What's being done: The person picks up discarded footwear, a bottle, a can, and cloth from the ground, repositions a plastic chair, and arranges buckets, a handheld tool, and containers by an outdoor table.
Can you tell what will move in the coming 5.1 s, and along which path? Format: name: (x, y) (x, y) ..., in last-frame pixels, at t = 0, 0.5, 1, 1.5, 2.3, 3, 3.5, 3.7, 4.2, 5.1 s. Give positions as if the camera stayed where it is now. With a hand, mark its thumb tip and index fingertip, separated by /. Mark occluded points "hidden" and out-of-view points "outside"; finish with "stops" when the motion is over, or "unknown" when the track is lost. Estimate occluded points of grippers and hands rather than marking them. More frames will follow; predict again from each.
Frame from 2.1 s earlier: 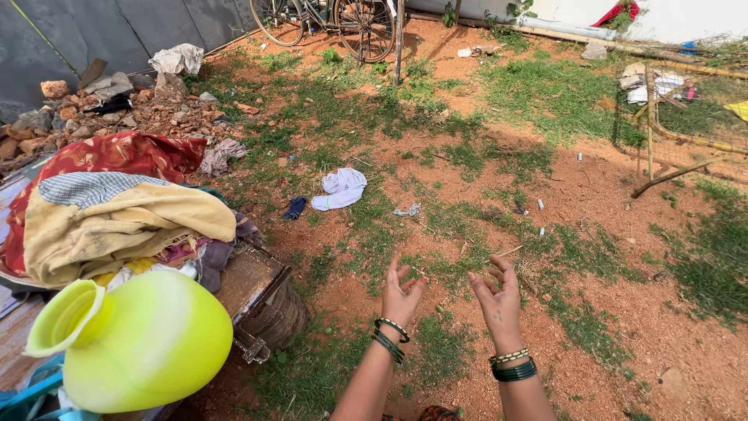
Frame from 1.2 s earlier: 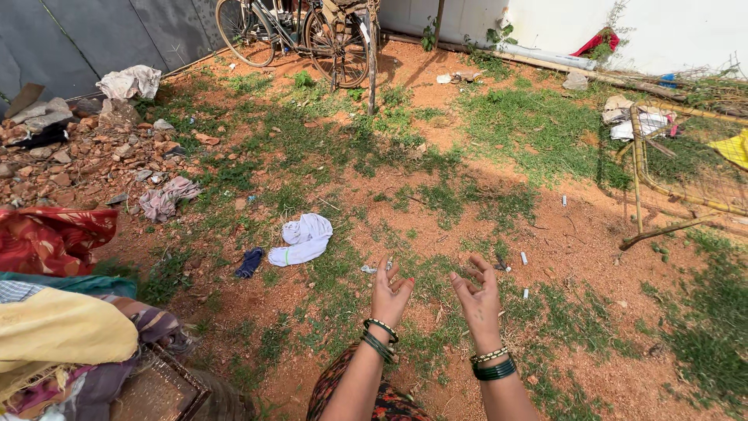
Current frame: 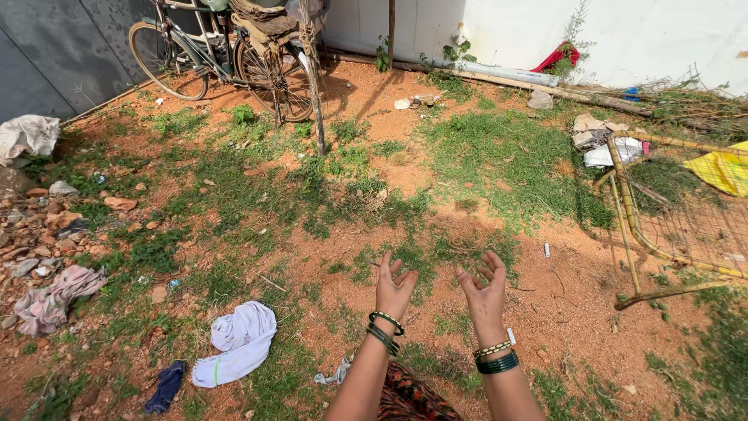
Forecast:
left hand: (416, 273)/(388, 251) (439, 226)/(414, 210) (454, 168)/(434, 155) (462, 126)/(445, 118) (483, 95)/(465, 91) (500, 84)/(484, 81) (498, 75)/(482, 74) (497, 73)/(480, 73) (490, 69)/(474, 68) (457, 64)/(445, 63)
right hand: (458, 271)/(487, 251) (481, 213)/(507, 198) (489, 144)/(510, 133) (493, 100)/(510, 93) (515, 68)/(526, 66) (528, 56)/(539, 54) (524, 51)/(532, 49) (521, 51)/(528, 48) (506, 48)/(512, 44) (470, 41)/(477, 38)

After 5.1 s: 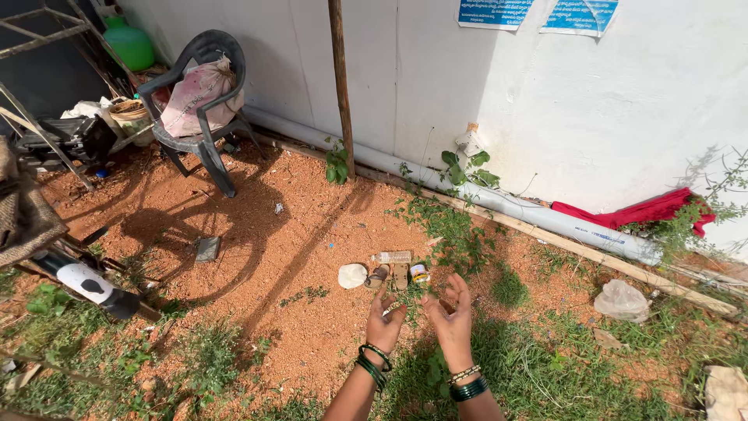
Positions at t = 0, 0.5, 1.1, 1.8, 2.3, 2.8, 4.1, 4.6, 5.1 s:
white cloth: (352, 276) (352, 276) (352, 276) (352, 276) (352, 276) (325, 253) (339, 257) (351, 267) (349, 266)
left hand: (405, 308)/(383, 287) (370, 271)/(355, 257) (354, 257)/(341, 246) (341, 249)/(330, 241) (334, 251)/(324, 243) (327, 256)/(316, 251) (345, 257)/(348, 259) (350, 255)/(360, 269) (357, 262)/(354, 271)
right hand: (426, 300)/(453, 276) (388, 266)/(422, 244) (368, 250)/(396, 234) (350, 242)/(373, 231) (345, 247)/(363, 235) (340, 255)/(356, 245) (344, 268)/(358, 252) (362, 275)/(368, 270) (371, 268)/(376, 263)

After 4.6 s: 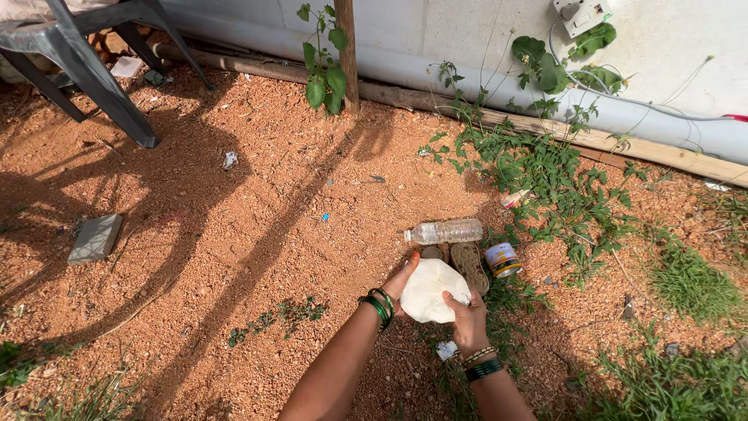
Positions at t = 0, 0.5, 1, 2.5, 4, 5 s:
white cloth: (434, 291) (426, 287) (418, 315) (432, 314) (418, 325) (424, 323)
pair of brown sandals: (459, 261) (459, 261) (462, 271) (438, 256) (422, 271) (423, 272)
small can with yellow rim: (504, 260) (504, 260) (504, 260) (504, 260) (476, 265) (471, 272)
left hand: (415, 254)/(431, 274) (427, 265)/(416, 277) (421, 308)/(394, 268) (433, 302)/(445, 255) (419, 310)/(423, 264) (423, 309)/(426, 262)
right hand: (446, 293)/(451, 279) (472, 283)/(472, 266) (468, 299)/(488, 282) (461, 300)/(457, 287) (467, 283)/(488, 266) (464, 286)/(484, 258)

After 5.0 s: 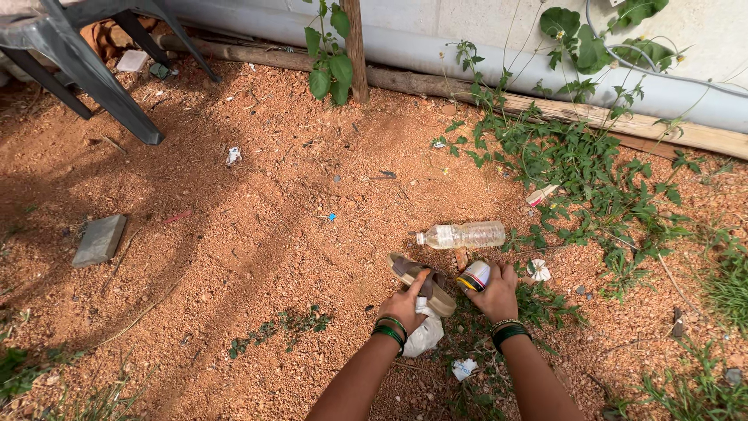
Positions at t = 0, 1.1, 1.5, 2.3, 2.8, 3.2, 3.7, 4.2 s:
white cloth: (424, 331) (425, 344) (426, 344) (425, 324) (419, 315) (418, 298) (424, 291) (429, 292)
pair of brown sandals: (422, 284) (417, 298) (419, 299) (415, 280) (411, 275) (409, 255) (420, 247) (427, 245)
clear plastic bottle: (463, 235) (448, 238) (451, 237) (471, 235) (500, 249) (519, 255) (489, 297) (498, 305)
small can with yellow rim: (475, 277) (454, 284) (459, 283) (454, 274) (462, 277) (468, 274) (498, 284) (523, 279)
left hand: (423, 318)/(426, 268) (425, 330)/(425, 284) (427, 331)/(428, 286) (421, 312)/(422, 265) (410, 301)/(408, 266) (411, 285)/(395, 252) (419, 278)/(406, 242) (425, 277)/(412, 239)
right hand: (467, 292)/(489, 262) (450, 285)/(449, 262) (453, 282)/(456, 261) (453, 289)/(468, 254) (457, 290)/(485, 264) (479, 273)/(491, 261) (522, 282)/(502, 267) (551, 279)/(517, 261)

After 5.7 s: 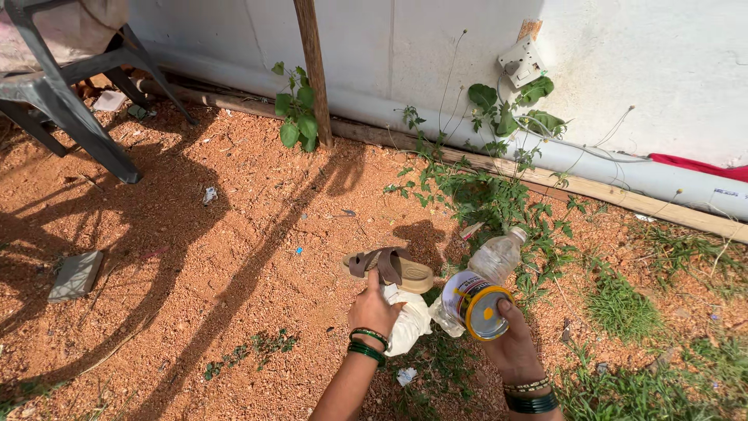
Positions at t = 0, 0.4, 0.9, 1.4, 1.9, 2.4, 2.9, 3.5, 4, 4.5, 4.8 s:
white cloth: (408, 320) (441, 332) (502, 361) (562, 394) outside outside outside outside outside outside outside
pair of brown sandals: (389, 269) (423, 274) (491, 293) (553, 313) (650, 352) (715, 403) outside outside outside hidden hidden
clear plastic bottle: (486, 269) (534, 285) (630, 321) (715, 383) outside outside outside outside hidden hidden hidden
small can with yellow rim: (477, 304) (524, 316) (617, 355) (722, 406) outside outside outside hidden hidden hidden hidden
left hand: (403, 307)/(375, 273) (434, 315)/(407, 272) (498, 342)/(470, 286) (558, 369)/(528, 302) (653, 418)/(628, 338) outside/(689, 384) outside outside outside outside unknown
right hand: (505, 302)/(482, 288) (559, 317)/(529, 299) (669, 367)/(622, 333) outside/(731, 385) outside outside outside unknown

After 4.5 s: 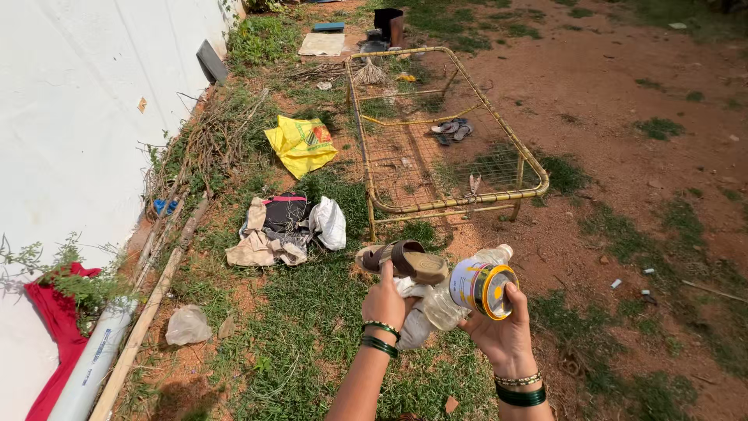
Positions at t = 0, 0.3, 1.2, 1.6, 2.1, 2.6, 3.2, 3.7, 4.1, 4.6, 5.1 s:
white cloth: (414, 320) (456, 331) (525, 276) (544, 240) (581, 229) (672, 272) outside outside outside outside outside
pair of brown sandals: (402, 261) (447, 270) (537, 228) (560, 197) (601, 192) (700, 238) outside outside outside outside outside
clear plastic bottle: (456, 295) (509, 307) (592, 261) (604, 218) (648, 203) outside outside outside outside outside outside
small can with yellow rim: (484, 288) (539, 302) (626, 265) (634, 220) (677, 209) outside outside outside outside outside outside
left hand: (408, 293)/(388, 263) (441, 299)/(434, 270) (533, 261)/(525, 224) (550, 225)/(550, 194) (587, 216)/(591, 190) (689, 262)/(692, 232) outside outside outside outside outside
right hand: (510, 285)/(479, 267) (570, 304)/(535, 283) (662, 270)/(641, 252) (664, 222)/(642, 213) (707, 208)/(686, 203) outside outside outside outside outside outside

